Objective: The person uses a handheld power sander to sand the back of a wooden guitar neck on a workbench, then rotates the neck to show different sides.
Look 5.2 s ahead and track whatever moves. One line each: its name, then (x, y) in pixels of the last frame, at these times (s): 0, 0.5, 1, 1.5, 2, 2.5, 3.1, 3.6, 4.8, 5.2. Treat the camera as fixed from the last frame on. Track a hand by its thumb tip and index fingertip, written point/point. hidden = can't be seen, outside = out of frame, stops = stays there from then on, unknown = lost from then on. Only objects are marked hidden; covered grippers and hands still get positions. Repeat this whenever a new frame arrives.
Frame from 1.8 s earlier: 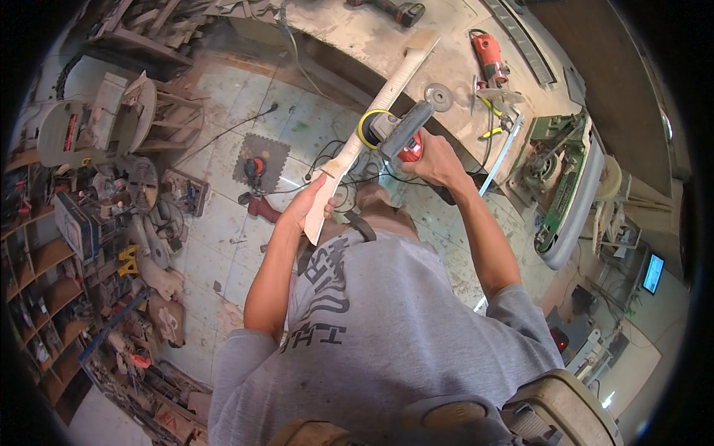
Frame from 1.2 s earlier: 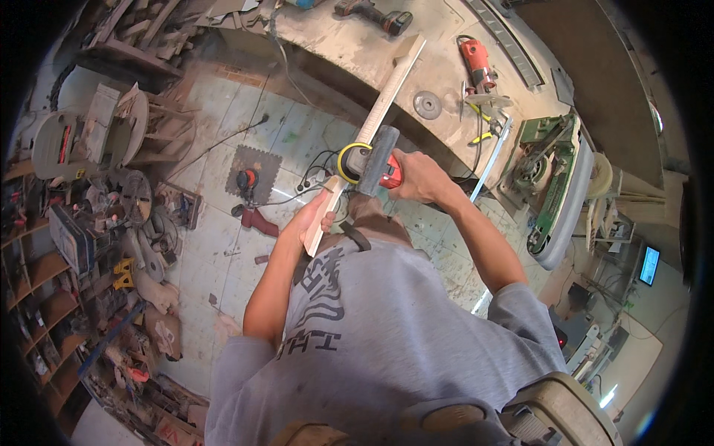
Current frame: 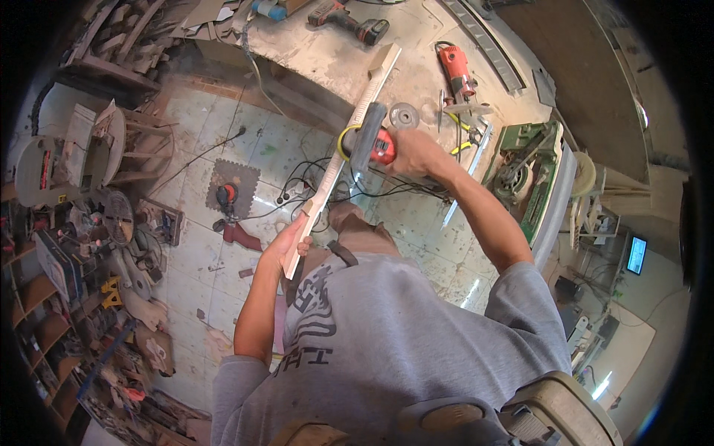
red and gray power sander with yellow pad: (374, 144) (392, 98) (377, 134) (387, 108) (375, 125) (379, 115) (394, 103) (376, 134) (410, 94) (372, 151)
left hand: (303, 212)/(311, 224) (307, 213)/(315, 223) (308, 214)/(318, 227) (305, 212)/(316, 227) (300, 213)/(311, 228) (299, 211)/(309, 228) (311, 219)/(303, 221) (305, 219)/(286, 218) (307, 222)/(289, 221) (305, 223)/(292, 218)
right hand: (390, 169)/(393, 142) (400, 125)/(404, 107) (395, 160)/(396, 134) (399, 132)/(404, 116) (391, 152)/(394, 128) (391, 142)/(394, 122) (400, 128)/(407, 113) (389, 157)/(392, 131) (413, 118)/(420, 110) (383, 170)/(387, 144)

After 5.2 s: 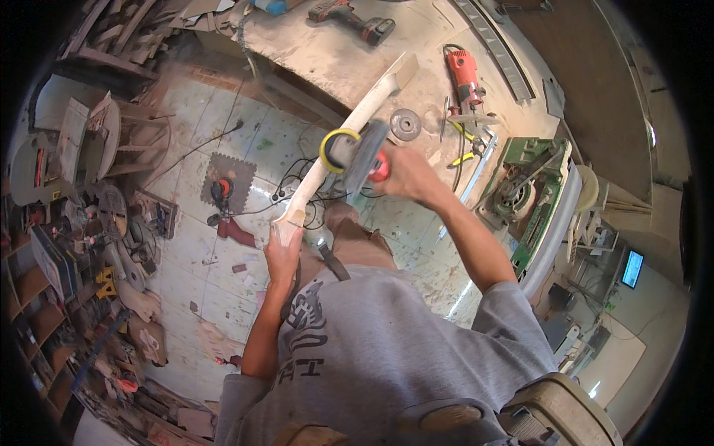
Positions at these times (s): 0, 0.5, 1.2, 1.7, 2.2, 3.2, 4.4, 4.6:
wooden guitar neck: (328, 157) (330, 155) (330, 157) (322, 174) (324, 174) (321, 179) (329, 168) (327, 171)
red and gray power sander with yellow pad: (369, 162) (407, 106) (388, 125) (364, 160) (368, 158) (356, 166) (393, 98) (385, 103)
left hand: (297, 231)/(285, 224) (299, 228)/(291, 228) (300, 229)/(297, 235) (304, 230)/(300, 232) (306, 226)/(304, 234) stops
right hand: (380, 183)/(386, 154) (405, 132)/(416, 115) (395, 150)/(404, 128) (374, 184)/(381, 156) (376, 188)/(382, 160) (369, 197)/(375, 169) (397, 126)/(407, 116) (393, 132)/(402, 120)

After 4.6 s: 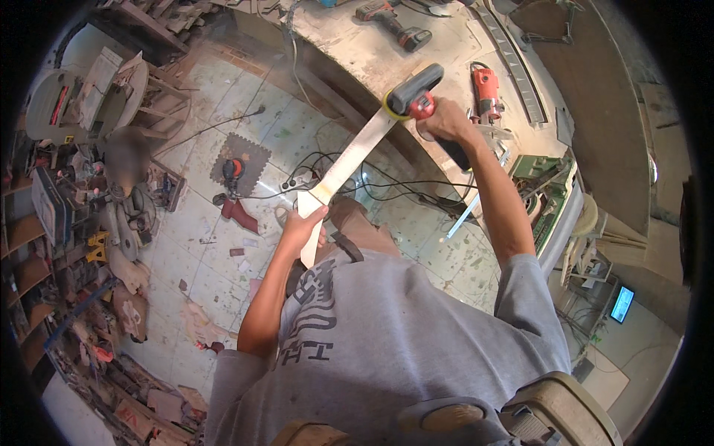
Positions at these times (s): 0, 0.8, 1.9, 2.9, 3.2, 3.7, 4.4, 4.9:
wooden guitar neck: (354, 155) (363, 143) (358, 147) (356, 153) stops
red and gray power sander with yellow pad: (417, 101) (429, 101) (425, 139) (416, 129) (417, 130) (422, 129) (417, 138) (414, 132)
left hand: (328, 207)/(323, 213) (322, 210)/(317, 215) (320, 215)/(313, 216) (311, 223)/(308, 226) stops
right hand: (421, 128)/(429, 120) (431, 127)/(440, 114) (418, 163)/(428, 144) (409, 148)/(424, 137) (411, 149)/(425, 137) (414, 148)/(428, 137) (417, 156)/(431, 140) (421, 152)/(431, 129)

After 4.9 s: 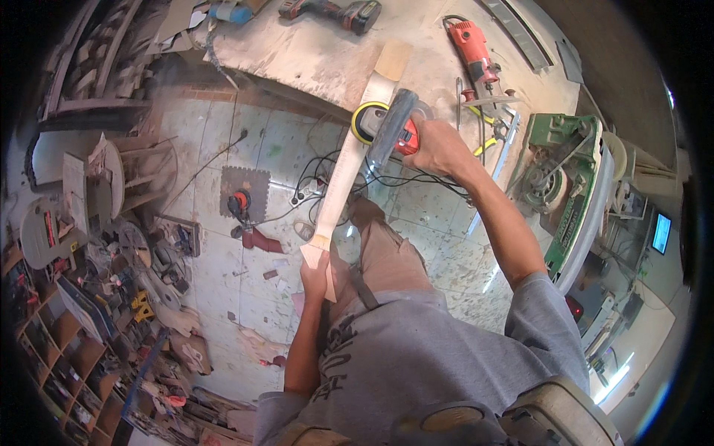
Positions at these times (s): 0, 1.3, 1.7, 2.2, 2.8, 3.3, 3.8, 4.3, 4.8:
wooden guitar neck: (347, 167) (340, 188) (338, 189) (331, 187) (335, 190) (337, 191) (338, 193) (344, 181) (347, 176)
red and gray power sander with yellow pad: (397, 133) (383, 162) (377, 161) (356, 208) (358, 166) (369, 173) (376, 185) (376, 209) (374, 215)
right hand: (412, 156)/(418, 122) (396, 188)/(399, 156) (392, 192)/(398, 161) (378, 230)/(379, 195) (373, 198)/(379, 168) (385, 204)/(390, 170) (390, 216)/(394, 181) (393, 232)/(394, 197) (394, 234)/(395, 201)

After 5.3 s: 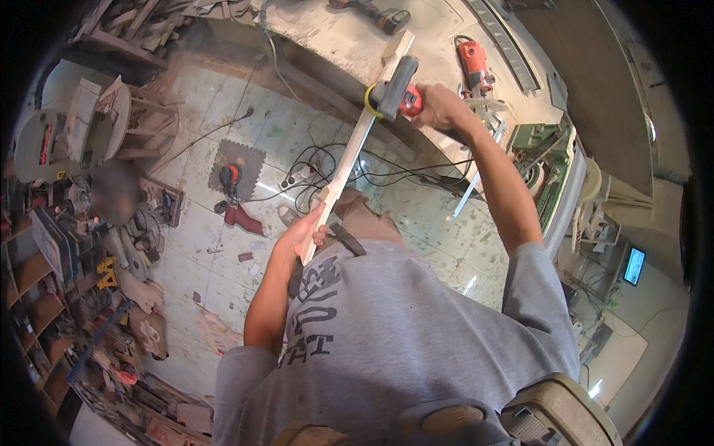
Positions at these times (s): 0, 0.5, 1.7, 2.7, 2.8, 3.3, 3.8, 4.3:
wooden guitar neck: (354, 146) (355, 145) (341, 159) stops
red and gray power sander with yellow pad: (402, 98) (369, 157) (402, 136) (414, 126) (408, 134) (412, 129) (412, 131) (410, 134)
left hand: (321, 202)/(329, 213) (320, 207)/(327, 218) (309, 243)/(295, 239) stops
right hand: (417, 123)/(419, 102) (396, 175)/(396, 147) (400, 159)/(410, 139) (411, 150)/(420, 135) stops

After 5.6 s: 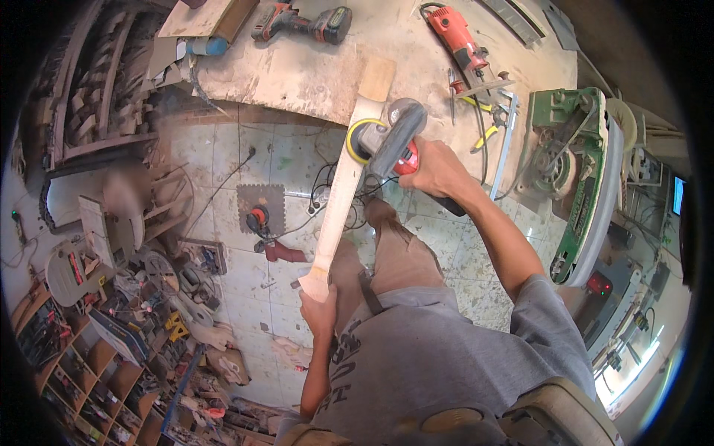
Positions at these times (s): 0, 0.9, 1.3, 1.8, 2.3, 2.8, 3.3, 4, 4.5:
wooden guitar neck: (344, 187) (338, 189) (334, 188) (334, 187) (329, 183) (330, 187) stops
red and gray power sander with yellow pad: (398, 149) (403, 151) (404, 156) (410, 151) (411, 159) (401, 155) (405, 148) (406, 157) (410, 164)
left hand: (334, 286)/(312, 292) (328, 284)/(302, 294) (319, 283)/(296, 295) (310, 283)/(290, 295) (307, 288)/(287, 296) (316, 292)/(294, 297) (321, 292)/(299, 295) (327, 294)/(308, 292) (328, 297)/(314, 289)
right hand: (407, 180)/(414, 148) (403, 182)/(410, 151) (406, 184)/(417, 152) (409, 181)/(422, 154) (410, 188)/(418, 159) (398, 185)/(405, 158) (399, 180)/(405, 162) (399, 186)/(404, 168) (406, 187)/(410, 170)

